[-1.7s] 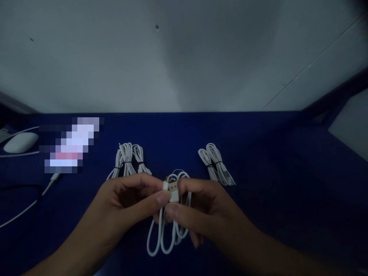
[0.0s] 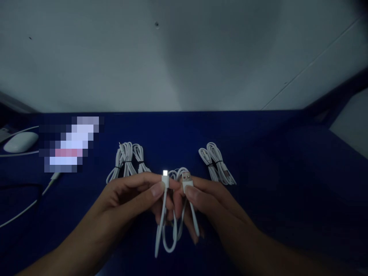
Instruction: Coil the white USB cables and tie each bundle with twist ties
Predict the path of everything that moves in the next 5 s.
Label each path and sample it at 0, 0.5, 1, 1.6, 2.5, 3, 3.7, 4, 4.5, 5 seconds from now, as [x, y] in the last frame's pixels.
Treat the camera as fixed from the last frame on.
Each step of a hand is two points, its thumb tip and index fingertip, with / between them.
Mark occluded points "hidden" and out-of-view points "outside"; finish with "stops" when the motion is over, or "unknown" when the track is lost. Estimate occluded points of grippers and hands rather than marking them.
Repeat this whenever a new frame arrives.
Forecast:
white USB cable: [175, 209] [175, 210] [174, 212] [168, 211] [162, 213] [174, 209] [173, 216] stops
left hand: [169, 183]/[175, 209] [170, 189]/[180, 198] [166, 179]/[180, 188] [162, 179]/[156, 199] [163, 196]/[160, 196] [172, 206]/[163, 201] [172, 207]/[163, 206] [173, 209]/[164, 207] [175, 207]/[166, 204] [176, 208]/[167, 205]
right hand: [181, 181]/[164, 214] [178, 182]/[166, 218] [177, 179]/[165, 217] [168, 192]/[154, 211] [157, 195]/[164, 223] [169, 195]/[188, 220] [166, 205]/[188, 227] [167, 204]/[190, 228] [167, 205]/[184, 233] [165, 206]/[192, 230]

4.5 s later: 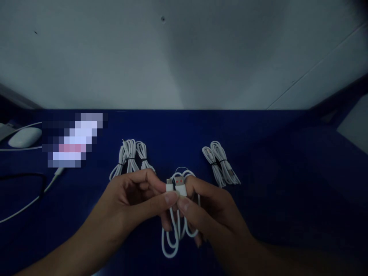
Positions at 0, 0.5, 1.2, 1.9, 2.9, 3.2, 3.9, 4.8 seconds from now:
right hand: [172, 200]/[190, 229] [170, 202]/[198, 227] [172, 199]/[191, 228] [171, 198]/[195, 225] [172, 198]/[185, 227] [172, 198]/[183, 230] [172, 197]/[184, 230] [171, 197]/[187, 229]

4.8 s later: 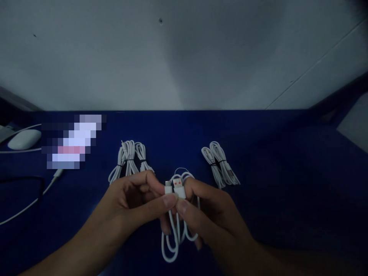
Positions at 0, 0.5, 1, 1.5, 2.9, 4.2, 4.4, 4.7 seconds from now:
right hand: [169, 200]/[186, 233] [170, 199]/[183, 232] [172, 201]/[180, 229] [171, 201]/[174, 228] [170, 199]/[183, 228] [171, 200]/[182, 228] [171, 201]/[174, 228] [171, 202]/[177, 232]

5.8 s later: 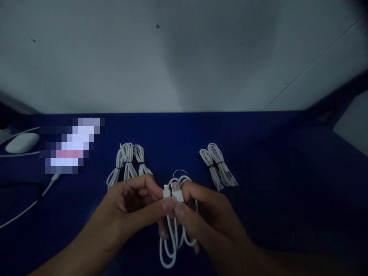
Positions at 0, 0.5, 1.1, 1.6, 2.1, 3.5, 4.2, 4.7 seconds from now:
white USB cable: [175, 219] [175, 220] [172, 218] [169, 214] [172, 215] [175, 180] [167, 181] [176, 178]
left hand: [176, 211]/[168, 207] [177, 211]/[168, 212] [175, 210]/[163, 209] [173, 202]/[160, 206] [150, 181]/[161, 175] [140, 156]/[166, 146] [144, 160]/[167, 151] [141, 152]/[166, 148]
right hand: [168, 203]/[174, 234] [168, 204]/[177, 235] [167, 203]/[179, 232] [167, 205]/[182, 230] [182, 208]/outside [242, 137]/[222, 184] [192, 159]/[195, 199] [205, 150]/[192, 176]

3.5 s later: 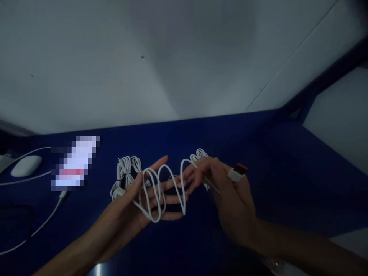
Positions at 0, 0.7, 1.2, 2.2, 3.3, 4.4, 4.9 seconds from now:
white USB cable: [168, 190] [163, 190] [170, 187] [168, 178] stops
left hand: [139, 172]/[160, 160] [143, 174]/[162, 163] [140, 168]/[160, 160] [133, 166]/[153, 159] [132, 162]/[146, 155] [148, 169]/[153, 161] [143, 165]/[151, 161]
right hand: [210, 156]/[199, 191] [180, 170]/[186, 202] [189, 164]/[182, 184] [191, 159]/[187, 166] [192, 157]/[187, 162] [188, 159]/[171, 159] [193, 154]/[178, 150]

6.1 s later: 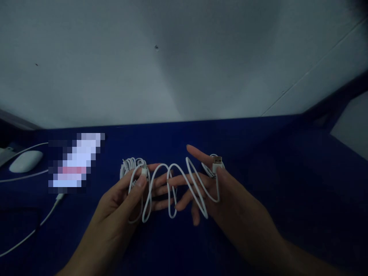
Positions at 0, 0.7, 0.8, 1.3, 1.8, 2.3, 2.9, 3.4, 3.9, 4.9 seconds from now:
white USB cable: [174, 190] [177, 199] [176, 199] [175, 201] [172, 205] [167, 203] [169, 218] [164, 228] [171, 257] [184, 226]
left hand: [152, 175]/[157, 166] [158, 179]/[166, 170] [157, 177]/[164, 168] [157, 178]/[164, 177] [159, 185]/[166, 175] [161, 187]/[169, 176] [170, 191]/[174, 175] outside/[202, 210] outside/[207, 225] [185, 213]/[182, 243]
right hand: [214, 158]/[189, 147] [206, 170]/[175, 186] [206, 172]/[182, 180] [197, 179]/[185, 179] [188, 181]/[177, 198] [181, 190]/[159, 194] [168, 235]/[164, 214] [174, 240]/[165, 204] [176, 261]/[171, 233] [190, 220]/[183, 222]

